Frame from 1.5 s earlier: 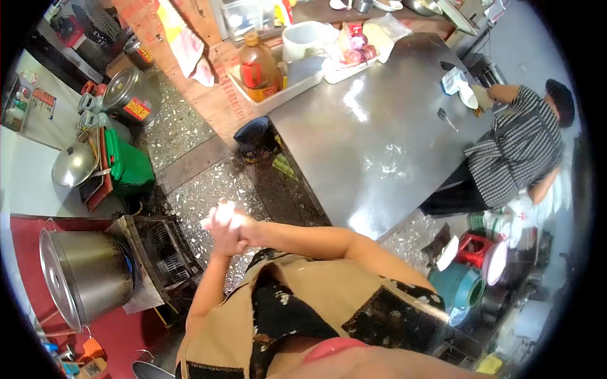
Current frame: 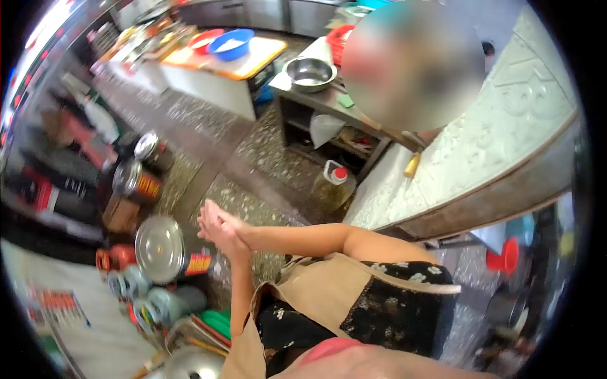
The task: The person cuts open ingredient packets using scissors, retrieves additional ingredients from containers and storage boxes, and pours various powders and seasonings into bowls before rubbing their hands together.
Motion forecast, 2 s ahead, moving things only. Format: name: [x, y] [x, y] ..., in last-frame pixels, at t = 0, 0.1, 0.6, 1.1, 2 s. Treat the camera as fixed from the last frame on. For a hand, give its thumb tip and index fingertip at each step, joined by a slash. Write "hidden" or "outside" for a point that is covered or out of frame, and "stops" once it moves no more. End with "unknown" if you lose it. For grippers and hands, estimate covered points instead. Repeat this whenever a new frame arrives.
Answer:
left hand: [227, 225]/[207, 206] [211, 200]/[207, 185] [219, 126]/[229, 123] [227, 121]/[242, 119] [444, 279]/[443, 283]
right hand: [215, 204]/[203, 219] [220, 182]/[201, 196] [243, 122]/[246, 112] [222, 121]/[237, 108] [441, 285]/[454, 279]

